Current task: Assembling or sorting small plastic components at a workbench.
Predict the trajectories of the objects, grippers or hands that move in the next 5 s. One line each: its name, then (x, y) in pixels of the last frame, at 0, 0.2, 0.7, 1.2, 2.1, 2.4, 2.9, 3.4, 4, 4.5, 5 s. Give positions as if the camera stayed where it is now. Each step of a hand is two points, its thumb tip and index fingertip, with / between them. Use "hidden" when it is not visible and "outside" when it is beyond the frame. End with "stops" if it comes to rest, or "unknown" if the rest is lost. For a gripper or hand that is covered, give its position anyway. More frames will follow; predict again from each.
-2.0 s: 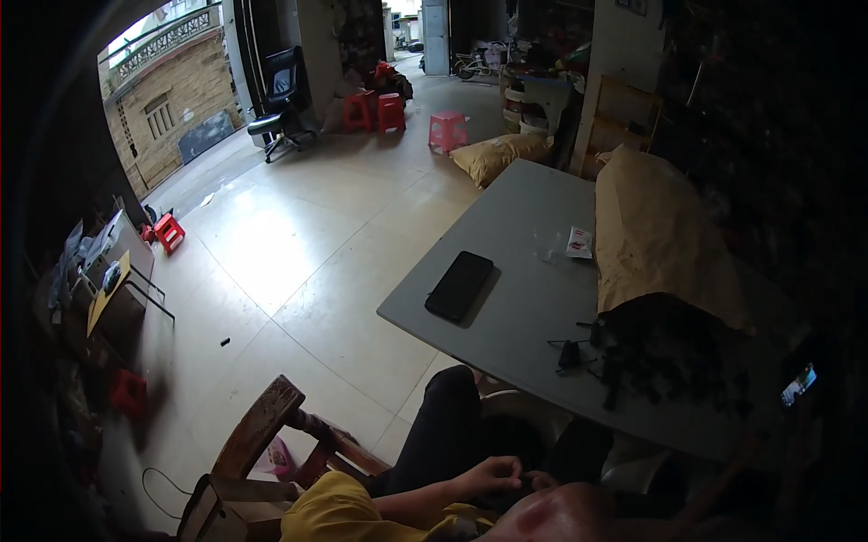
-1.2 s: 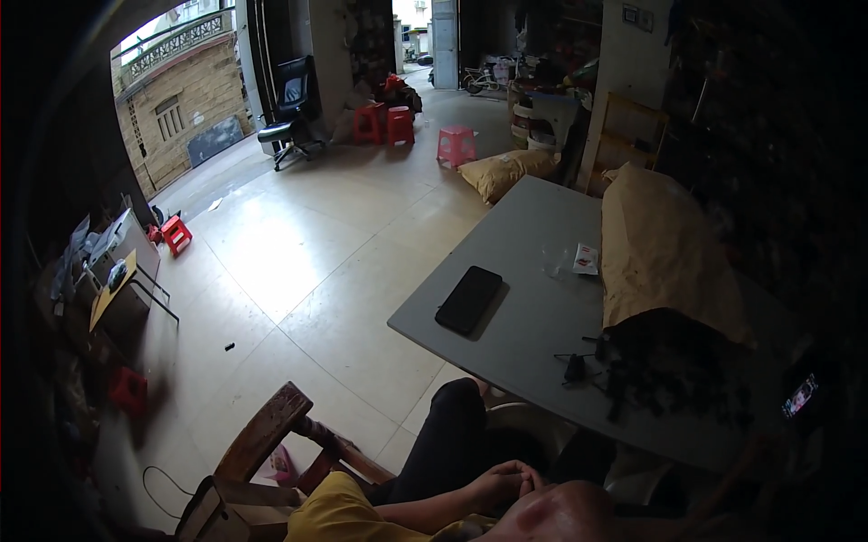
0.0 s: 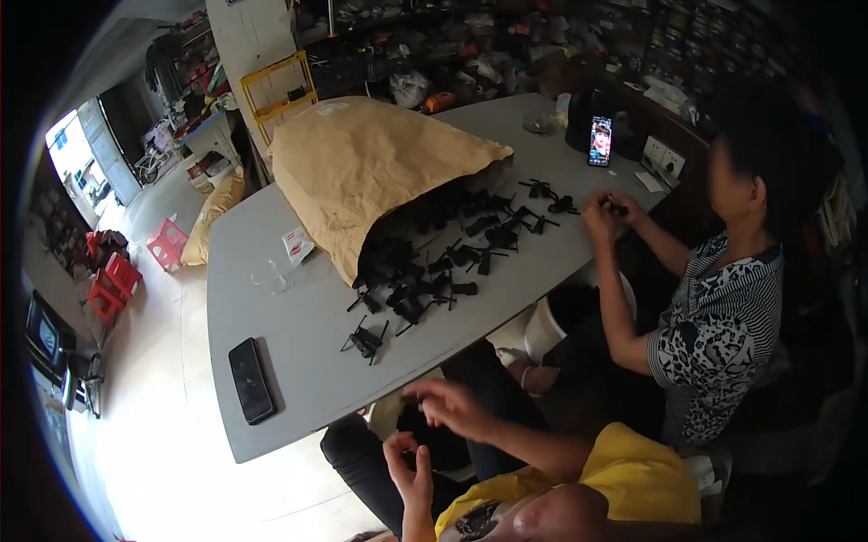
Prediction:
black plastic part with stems: hidden (407, 460) (422, 461) (425, 462) (427, 468) (426, 472) (426, 481) (432, 477) (430, 477) (403, 486) (401, 499)
black plastic part with stems: (365, 347) (365, 347) (365, 347) (365, 347) (365, 347) (365, 347) (365, 347) (365, 347) (365, 347) (365, 347) (378, 407)
left hand: (421, 449)/(409, 440) (415, 448)/(405, 445) (440, 461)/(427, 449) (440, 462)/(427, 450) (435, 464)/(427, 457) (438, 464)/(432, 461) (439, 472)/(433, 472) (458, 475)/(441, 457) (444, 471)/(436, 465) (417, 477)/(418, 474) (388, 480)/(398, 477)
right hand: (425, 399)/(409, 385) (431, 435)/(419, 430) (431, 454)/(428, 440) (433, 461)/(425, 444) (441, 461)/(429, 448) (440, 463)/(441, 458) (442, 469)/(446, 466) (442, 454)/(437, 455) (440, 465)/(441, 458) (370, 400)/(371, 389) (343, 341)/(342, 337)

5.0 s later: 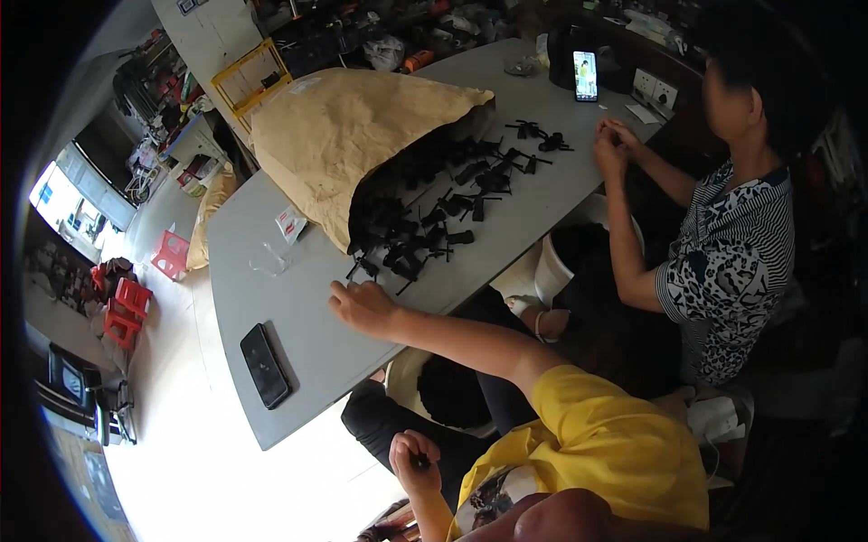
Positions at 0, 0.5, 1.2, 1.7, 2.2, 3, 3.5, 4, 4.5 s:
black plastic part with stems: (385, 371) (409, 430) (417, 434) (423, 436) (425, 438) (453, 446) (448, 437) hidden hidden
black plastic part with stems: (366, 297) (366, 297) (366, 297) (366, 297) (366, 297) (366, 297) (366, 297) (366, 297) (388, 383)
left hand: (405, 445)/(416, 440) (415, 422)/(405, 415) (428, 424)/(434, 418) (436, 422)/(410, 413) (433, 437)/(425, 434) (447, 434)/(445, 439) (439, 430)/(435, 427) (436, 411)/(421, 392) (406, 427)/(391, 413)
right hand: (346, 310)/(345, 306) (413, 415)/(406, 402) (424, 419)/(418, 414) (429, 417)/(447, 411) (437, 426)/(424, 424) (452, 440)/(438, 428) (448, 431)/(434, 420) (419, 363)/(394, 353) (398, 389)/(393, 386)

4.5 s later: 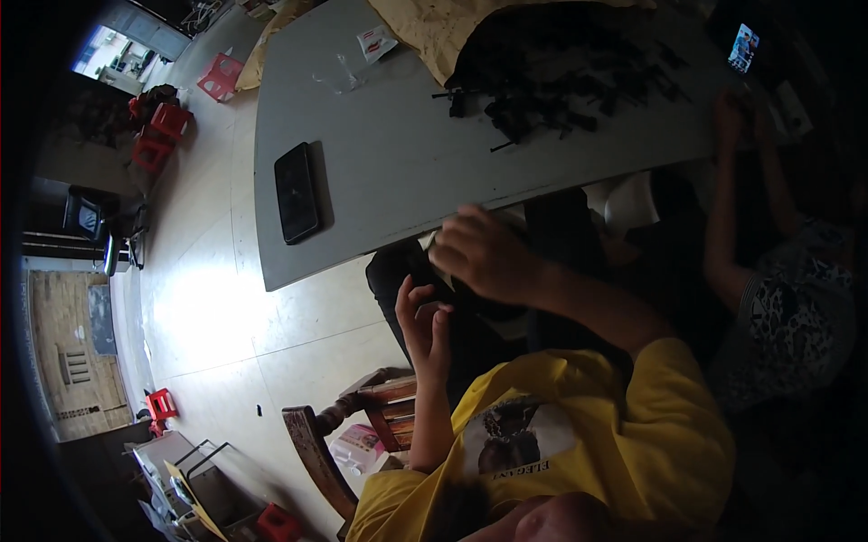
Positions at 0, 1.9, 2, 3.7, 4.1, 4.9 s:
left hand: (442, 308)/(428, 285) (507, 321)/(504, 313) (502, 320)/(501, 314) (551, 184)/(539, 175) (551, 192)/(534, 176) (552, 179)/(542, 168)
right hand: (449, 261)/(445, 255) (515, 330)/(508, 303) (511, 332)/(505, 305) (672, 161)/(674, 148) (667, 166)/(669, 150) (711, 188)/(716, 158)

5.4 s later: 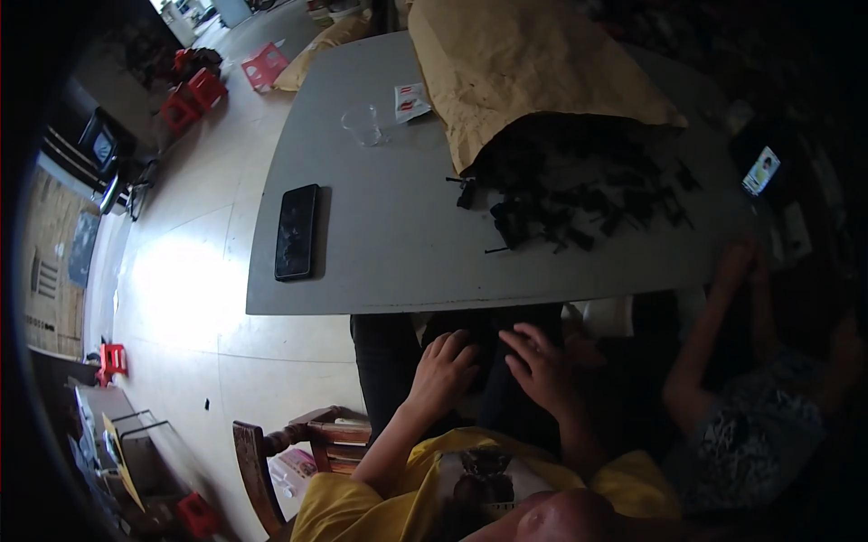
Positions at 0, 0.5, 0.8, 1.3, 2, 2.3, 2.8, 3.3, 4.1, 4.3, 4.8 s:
black plastic part with stems: hidden (577, 243) (507, 343) (477, 362) (476, 370) (466, 383) (464, 377) (455, 360) hidden hidden hidden
black plastic part with stems: hidden (511, 234) (511, 234) (511, 234) (511, 234) (511, 234) (511, 234) (511, 234) (464, 367) (460, 373) (473, 385)
left hand: (476, 367)/(475, 348) (462, 392)/(465, 383) (489, 366)/(489, 347) (478, 365)/(480, 356) (473, 375)/(455, 352) (457, 401)/(455, 377) (459, 379)/(453, 365) (444, 358)/(443, 355) (447, 365)/(448, 346) (457, 373)/(455, 360) (465, 379)/(472, 373)
right hand: (517, 355)/(513, 335) (581, 256)/(582, 237) (526, 319)/(524, 310) (485, 357)/(480, 368) (484, 361)/(489, 358) (479, 377)/(475, 368) (467, 386)/(472, 369) (479, 342)/(479, 323) (472, 381)/(472, 371) (471, 380)/(470, 367) (471, 382)/(471, 359)

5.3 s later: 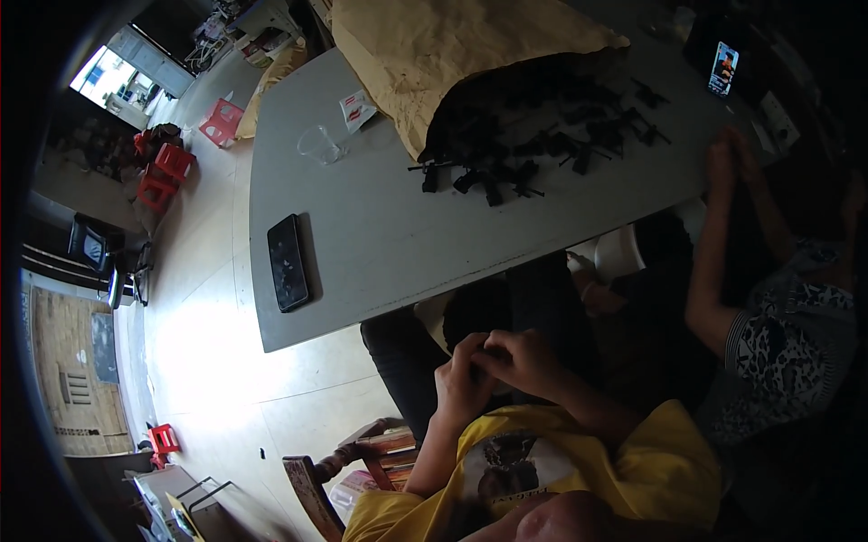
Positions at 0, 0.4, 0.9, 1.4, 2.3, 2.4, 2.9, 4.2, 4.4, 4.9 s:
black plastic part with stems: (491, 354) (452, 366) hidden hidden hidden hidden hidden hidden hidden hidden
black plastic part with stems: hidden hidden hidden (519, 191) (535, 186) (520, 208) (482, 345) (478, 353) (478, 349) (464, 343)
small black cross-shaped plastic piece: hidden hidden hidden hidden (507, 215) (467, 244) stops
left hand: (497, 360)/(480, 333) (478, 366)/(467, 357) (490, 376)/(479, 359) (490, 360)/(480, 353) (468, 346)/(467, 333) (471, 340)/(471, 326) (495, 355)/(490, 336) (481, 362)/(471, 351) (491, 357)/(478, 347) (467, 344)/(464, 339)
right hand: (479, 356)/(491, 351) (493, 341)/(485, 345) (491, 364)/(481, 355) (495, 362)/(483, 348) (561, 185)/(556, 176) (553, 211)/(548, 200) (499, 326)/(480, 323) (499, 342)/(485, 339) (496, 351)/(483, 339) (479, 341)/(466, 324)

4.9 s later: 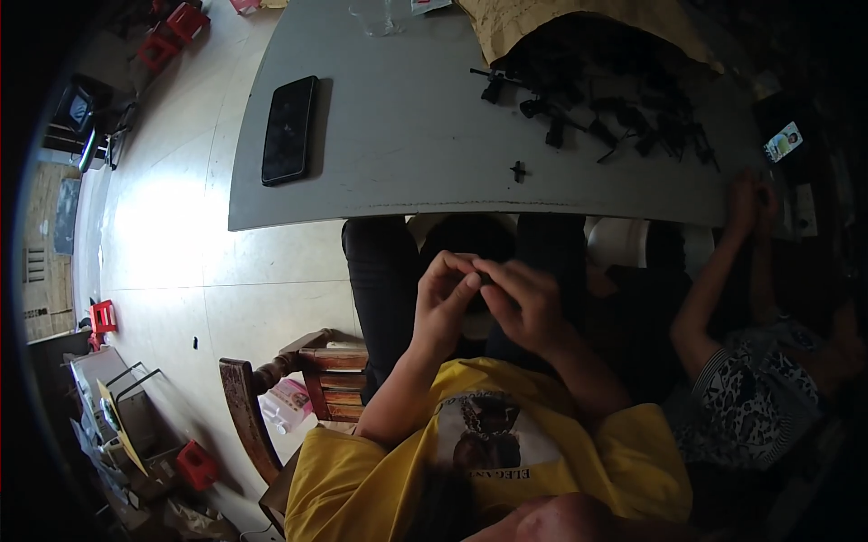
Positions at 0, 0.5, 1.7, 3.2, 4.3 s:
black plastic part with stems: (483, 278) (461, 296) hidden hidden hidden
black plastic part with stems: (555, 134) (534, 154) (499, 283) (494, 293) hidden
black plastic part with stems: (604, 134) (604, 134) (604, 134) (604, 134) (501, 284)
left hand: (477, 279)/(474, 273) (459, 277)/(465, 268) (479, 289)/(482, 286) (498, 295)/(487, 288) (505, 306)/(505, 278)
right hand: (493, 280)/(486, 257) (530, 175)/(537, 167) (492, 285)/(506, 279) (508, 292)/(501, 275) (513, 288)/(500, 296)

